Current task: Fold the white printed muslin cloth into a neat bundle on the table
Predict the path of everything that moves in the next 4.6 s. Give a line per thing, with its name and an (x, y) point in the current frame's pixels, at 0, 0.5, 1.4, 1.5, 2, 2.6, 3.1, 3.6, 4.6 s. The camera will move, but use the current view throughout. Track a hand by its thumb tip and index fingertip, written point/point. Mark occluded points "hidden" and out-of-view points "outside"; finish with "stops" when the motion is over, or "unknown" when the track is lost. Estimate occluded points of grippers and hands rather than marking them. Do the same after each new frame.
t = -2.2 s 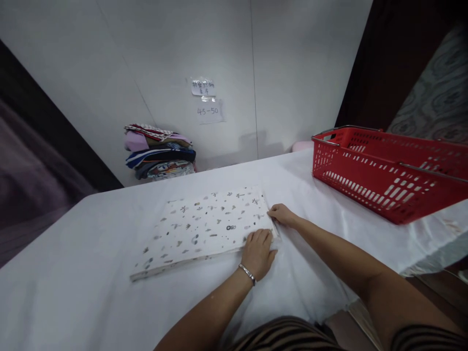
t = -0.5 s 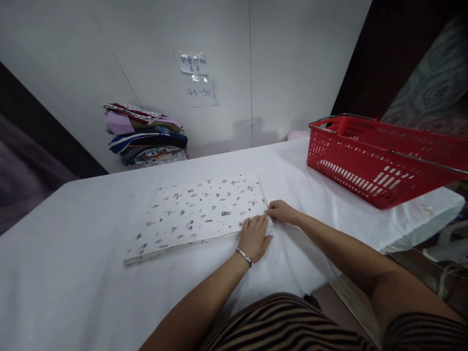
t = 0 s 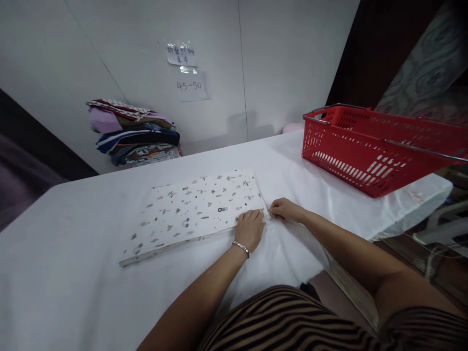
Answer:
left hand: (264, 224)/(265, 216) (265, 217)/(263, 217) (263, 214)/(262, 217) (263, 213)/(262, 217) (265, 217)/(265, 217) (264, 214)/(263, 217) (267, 219)/(266, 218) (262, 211)/(262, 212) (268, 221)/(268, 218)

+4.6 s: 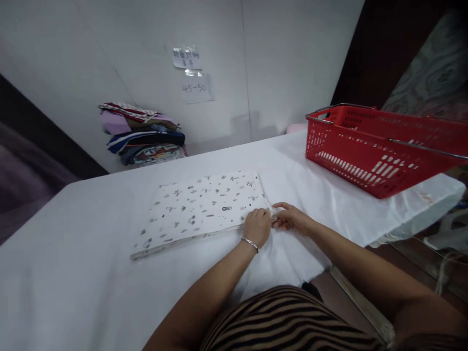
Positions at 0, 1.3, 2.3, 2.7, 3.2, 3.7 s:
white printed muslin cloth: (203, 208) (214, 206) (218, 210) (217, 208) (213, 212) (207, 212)
left hand: (270, 219)/(270, 217) (210, 235)/(219, 224) (145, 264)/(155, 249) (144, 248)/(142, 251) (137, 255)/(135, 257) (133, 249)/(134, 244)
right hand: (274, 214)/(273, 208) (273, 211)/(271, 206) (274, 217)/(269, 217) (273, 217)/(267, 217) (272, 219)/(266, 219) (269, 213)/(264, 209)

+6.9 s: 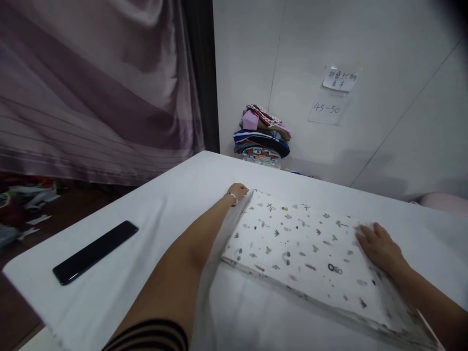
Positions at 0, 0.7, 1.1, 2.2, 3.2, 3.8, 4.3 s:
left hand: (248, 191)/(248, 193) (256, 210)/(259, 202) (238, 228)/(230, 234) (235, 249)/(225, 256) (232, 248)/(228, 236) (236, 236)/(230, 223) (244, 230)/(240, 217)
right hand: (357, 235)/(357, 227) (363, 266)/(361, 250) (395, 306)/(385, 279) unknown

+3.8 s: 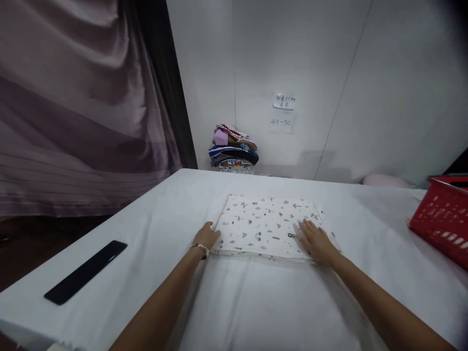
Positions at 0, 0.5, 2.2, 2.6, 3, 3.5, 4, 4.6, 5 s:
white printed muslin cloth: (269, 227) (269, 227) (272, 226) (275, 189) (284, 196) (282, 247) (281, 248) (282, 252) (282, 253)
left hand: (218, 232)/(212, 224) (224, 225)/(220, 217) (230, 191)/(233, 190) (224, 159)/(226, 158) (219, 203)/(228, 201) (216, 268)/(227, 271) (233, 258)/(236, 247) (235, 222)/(232, 218) (233, 211)/(227, 213)
right hand: (298, 237)/(298, 225) (280, 232)/(280, 221) (321, 200)/(314, 198) (336, 168)/(327, 167) (365, 210)/(348, 200) (367, 299)/(342, 282) (334, 267)/(321, 243) (322, 231)/(319, 223) (319, 225)/(321, 216)

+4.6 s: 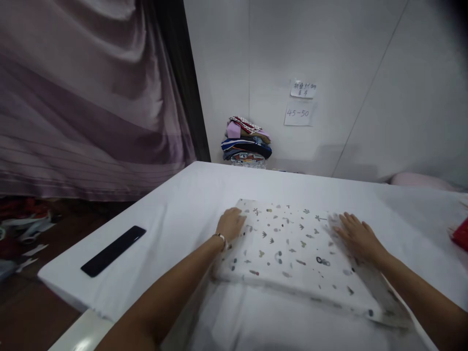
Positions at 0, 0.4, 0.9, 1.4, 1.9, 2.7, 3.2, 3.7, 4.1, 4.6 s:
white printed muslin cloth: (292, 252) (292, 251) (288, 246) (281, 246) (277, 244) (297, 245) (335, 257) (339, 256) stops
left hand: (244, 216)/(242, 213) (243, 205)/(237, 207) (243, 204)/(237, 204) (245, 220)/(240, 224) (243, 224)/(237, 223) (258, 208)/(256, 217) (375, 231)/(365, 236) (316, 243)/(310, 230) (329, 251)/(320, 238) (317, 242)/(310, 229)
right hand: (338, 233)/(335, 224) (335, 227)/(337, 217) (287, 224)/(289, 213) (280, 227)/(282, 216) (308, 242)/(306, 228) (292, 222)/(287, 216) (385, 237)/(345, 231) (361, 248)/(358, 245) (365, 251)/(372, 259) (355, 222)/(360, 228)

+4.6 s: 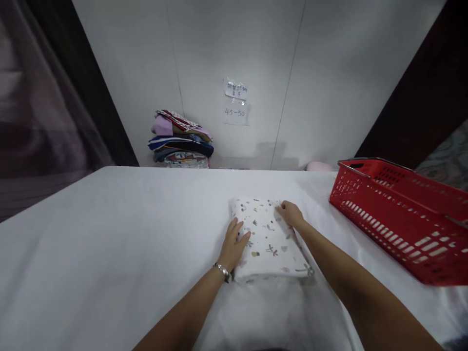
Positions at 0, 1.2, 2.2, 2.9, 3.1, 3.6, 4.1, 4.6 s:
white printed muslin cloth: (267, 239) (252, 241) (252, 239) (251, 240) (253, 241) (253, 241) (230, 248) (235, 246)
left hand: (247, 233)/(243, 223) (227, 231)/(220, 222) (238, 281)/(245, 268) (228, 282)/(237, 274) (229, 282)/(239, 274) (222, 288)/(234, 273) (176, 271)/(187, 262) (202, 284)/(208, 268)
right hand: (277, 206)/(281, 210) (267, 211)/(271, 205) (273, 243)/(281, 220) (268, 229)/(274, 215) (265, 211)/(269, 208) (269, 207)/(270, 208) (265, 221)/(269, 209) (265, 219)/(258, 212)

